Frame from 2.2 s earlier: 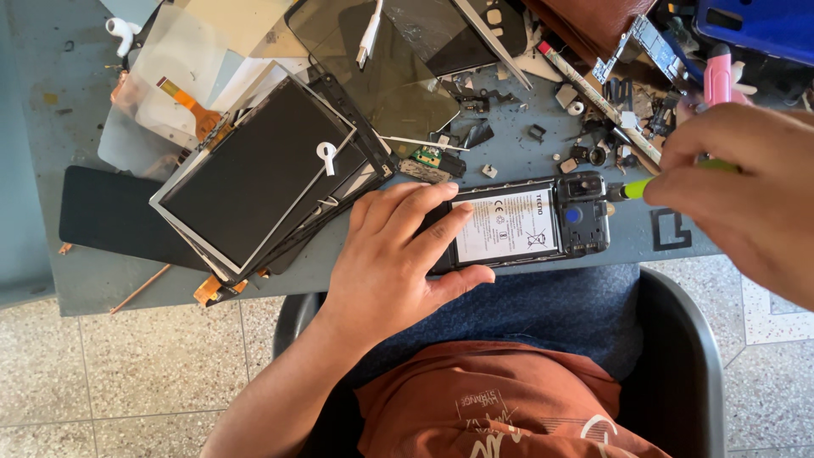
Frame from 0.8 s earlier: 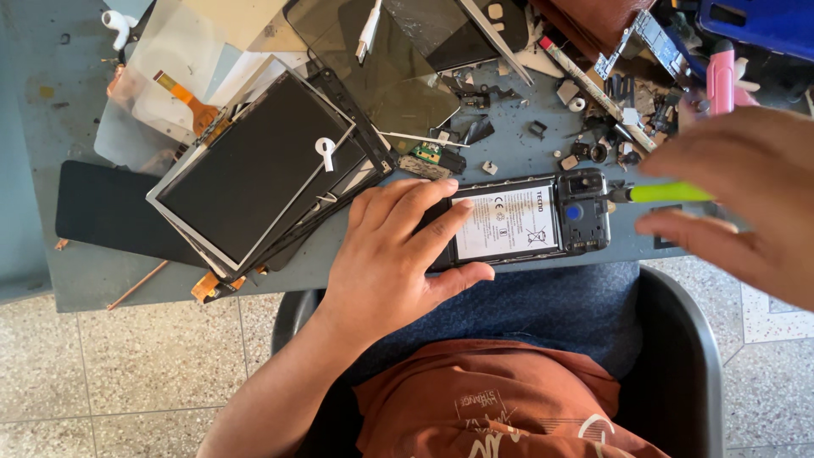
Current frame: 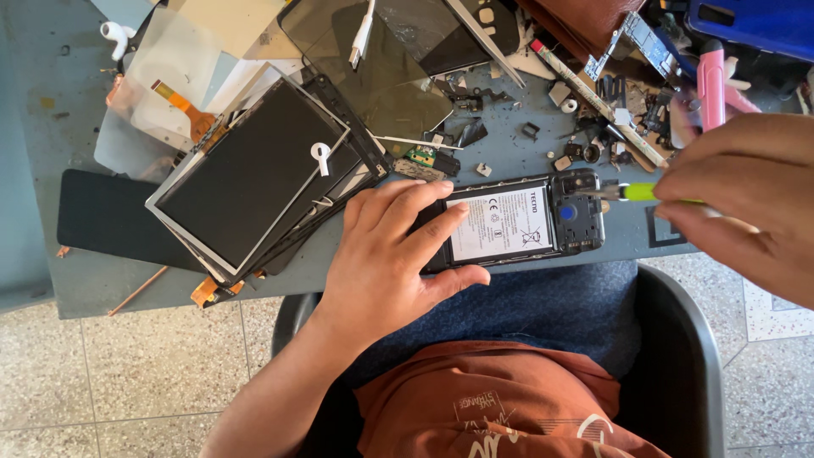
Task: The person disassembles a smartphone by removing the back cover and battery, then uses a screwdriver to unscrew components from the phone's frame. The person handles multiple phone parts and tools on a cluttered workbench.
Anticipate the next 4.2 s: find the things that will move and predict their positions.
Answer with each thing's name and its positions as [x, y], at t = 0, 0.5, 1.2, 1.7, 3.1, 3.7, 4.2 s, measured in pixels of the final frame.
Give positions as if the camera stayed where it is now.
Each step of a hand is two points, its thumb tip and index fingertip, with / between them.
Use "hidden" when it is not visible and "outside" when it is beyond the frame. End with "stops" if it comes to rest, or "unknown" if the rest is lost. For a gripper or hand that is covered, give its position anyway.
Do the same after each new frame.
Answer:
lime green screwdriver: [645, 192] [561, 174] [616, 158] [680, 158] [667, 148] [651, 144] [634, 177]
left hand: [485, 280]/[461, 208] [498, 198]/[492, 172] [487, 182]/[488, 165] [444, 224]/[447, 197] [467, 269]/[454, 235] stops
right hand: [665, 223]/[665, 189] [576, 198]/[580, 172] [627, 183]/[630, 154] [665, 158]/[672, 151] [663, 167]/[706, 103] [643, 160]/[667, 120] [646, 207]/[638, 173]

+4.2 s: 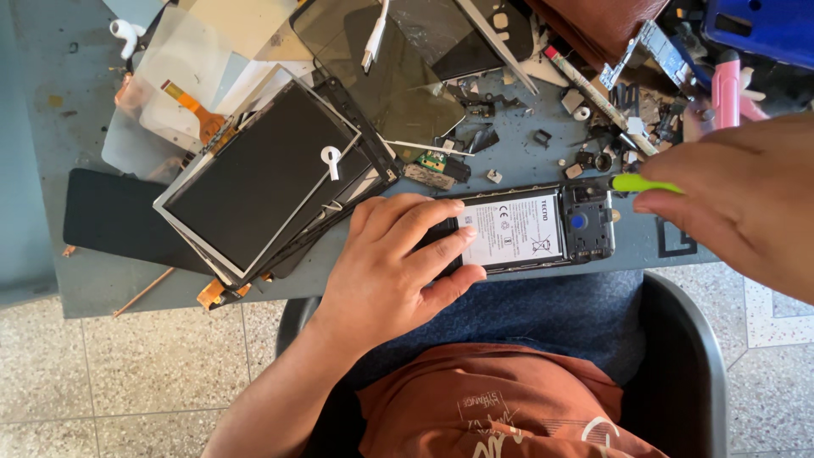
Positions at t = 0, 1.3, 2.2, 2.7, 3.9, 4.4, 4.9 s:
lime green screwdriver: [642, 184] [629, 177] [628, 171] [639, 166] [636, 172] [612, 170] [583, 170]
left hand: [477, 276]/[467, 236] [478, 274]/[466, 236] [473, 278]/[462, 192] [472, 278]/[464, 202] [472, 279]/[465, 219] [477, 251]/[473, 211] [508, 186]/[503, 178]
right hand: [654, 215]/[647, 181] [645, 208]/[645, 180] [648, 202]/[641, 172] [629, 201]/[621, 136] [662, 192]/[663, 180] [636, 194]/[641, 185] [613, 197]/[607, 184]

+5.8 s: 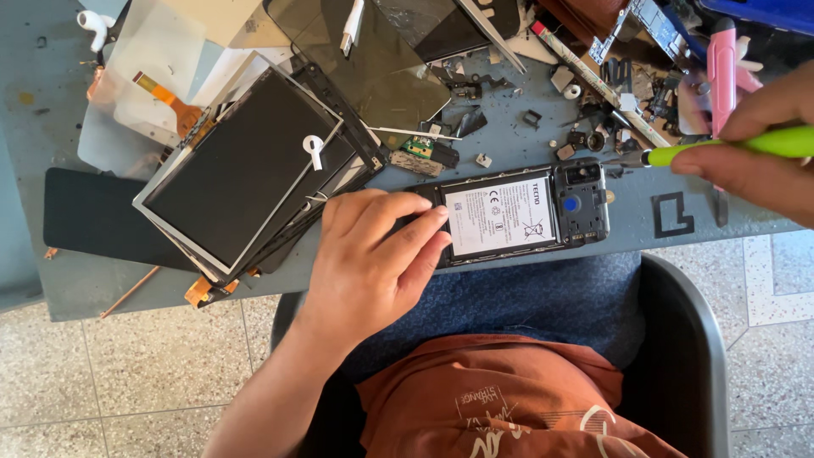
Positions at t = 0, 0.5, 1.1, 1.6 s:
left hand: [444, 239]/[441, 215] [444, 242]/[439, 218] [448, 244]/[438, 219] [469, 278]/[442, 213]
right hand: [684, 171]/[713, 168] [673, 172]/[705, 162] [678, 176]/[710, 149] [673, 177]/[709, 154]

